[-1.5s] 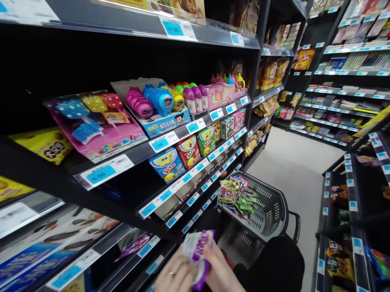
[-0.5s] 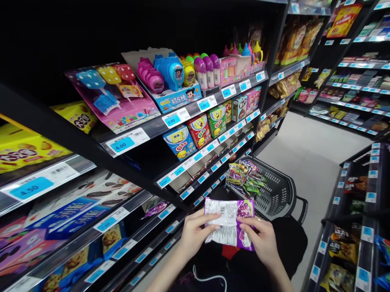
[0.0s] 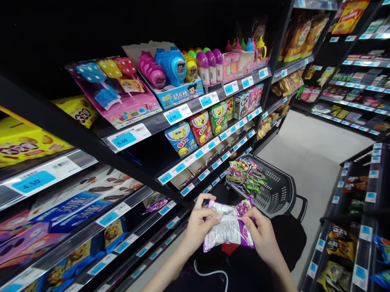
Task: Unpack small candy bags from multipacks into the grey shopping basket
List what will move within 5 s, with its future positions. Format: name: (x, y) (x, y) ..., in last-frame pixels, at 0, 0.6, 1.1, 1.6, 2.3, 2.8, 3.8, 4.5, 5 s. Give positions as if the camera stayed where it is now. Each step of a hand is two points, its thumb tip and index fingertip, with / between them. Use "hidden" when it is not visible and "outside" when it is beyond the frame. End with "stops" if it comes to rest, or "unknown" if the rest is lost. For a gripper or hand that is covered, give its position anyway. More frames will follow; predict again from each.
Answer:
purple grape QQ candy bag: (229, 225) (241, 232) (239, 233) (235, 224) (237, 227) (241, 225) (252, 167) (256, 164) hidden
left hand: (221, 214)/(219, 225) (223, 223)/(222, 214) (221, 223)/(212, 233) (219, 214)/(217, 213) (222, 213)/(216, 225) (225, 216)/(229, 213) unknown
right hand: (243, 216)/(244, 226) (253, 217)/(251, 215) (253, 225)/(251, 216) (260, 243)/(254, 225) (250, 228)/(245, 228) (260, 238)/(252, 232) (255, 171)/(257, 170) (266, 186)/(264, 190) (225, 216)/(222, 219)

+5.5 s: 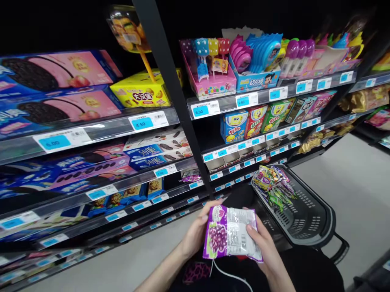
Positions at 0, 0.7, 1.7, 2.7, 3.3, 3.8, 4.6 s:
purple grape QQ candy bag: (232, 232) (251, 214) (267, 227) (270, 238) (274, 241) (281, 242) (281, 246)
left hand: (216, 223)/(223, 208) (243, 227)/(242, 206) (256, 226)/(254, 207) (261, 218)/(258, 225) (262, 219)/(260, 226) (263, 217)/(256, 230) (265, 216)/(259, 214)
right hand: (247, 222)/(245, 208) (263, 234)/(264, 220) (284, 246)/(290, 227) (285, 255)/(286, 235) (305, 250)/(302, 259) (318, 245)/(312, 254) (312, 246)/(315, 246)

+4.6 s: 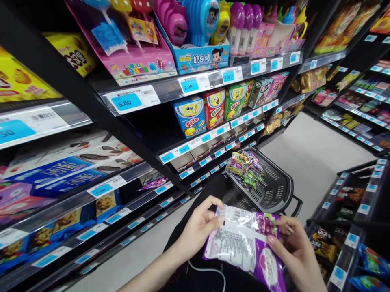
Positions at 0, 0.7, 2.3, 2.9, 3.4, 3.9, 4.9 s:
purple grape QQ candy bag: (245, 242) (243, 228) (249, 155) hidden hidden hidden hidden
purple grape QQ candy bag: hidden hidden hidden hidden hidden (141, 227) (228, 217)
left hand: (227, 218)/(222, 216) (219, 217)/(220, 228) unknown
right hand: (271, 234)/(274, 231) (263, 238)/(264, 244) (247, 188)/(247, 189) (245, 219)/(243, 222) (240, 230)/(239, 230) (200, 231)/(193, 230) (238, 245)/(244, 232)

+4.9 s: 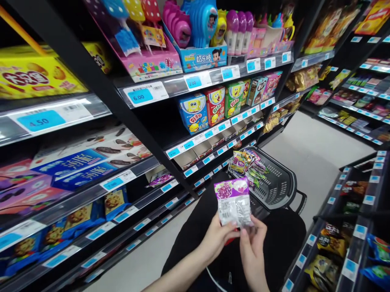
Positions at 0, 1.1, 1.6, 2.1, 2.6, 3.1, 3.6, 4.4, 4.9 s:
purple grape QQ candy bag: (233, 204) (240, 219) (238, 223) (241, 220) (240, 225) (243, 226) (242, 224) (241, 227) (245, 229)
left hand: (239, 223)/(237, 207) (226, 226)/(224, 211) (224, 227)/(223, 212) (229, 216)/(227, 219) (229, 217)/(226, 219) (228, 232)/(229, 220) (224, 223)/(229, 213) (223, 214)/(223, 218) (226, 214)/(224, 225)
right hand: (245, 229)/(249, 217) (253, 232)/(252, 221) (256, 234)/(256, 228) (264, 221)/(261, 228) (253, 221)/(256, 232) (256, 225)/(258, 228) (252, 238)/(254, 229) (254, 240)/(255, 220) (263, 230)/(260, 228)

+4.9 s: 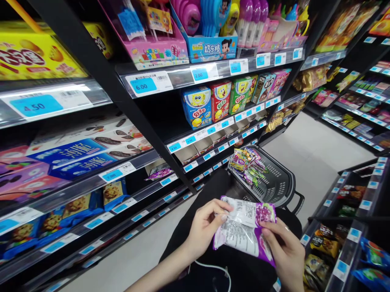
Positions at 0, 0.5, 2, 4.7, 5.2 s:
purple grape QQ candy bag: (245, 229) (250, 232) (235, 241) (254, 162) (258, 165)
left hand: (227, 213)/(224, 223) (237, 225)/(239, 225) (220, 236)/(213, 225) unknown
right hand: (263, 230)/(260, 228) (262, 231)/(266, 238) (250, 229)/(248, 223) (251, 162)/(253, 160) (268, 181)/(265, 183)

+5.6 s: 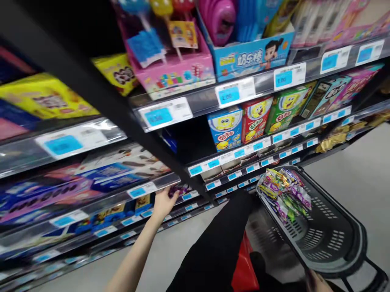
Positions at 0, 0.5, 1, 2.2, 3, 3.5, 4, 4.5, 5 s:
purple grape QQ candy bag: (179, 190) (178, 194) outside outside outside outside outside outside outside
left hand: (178, 190)/(177, 184) (161, 207)/(170, 196) outside outside outside outside outside outside outside

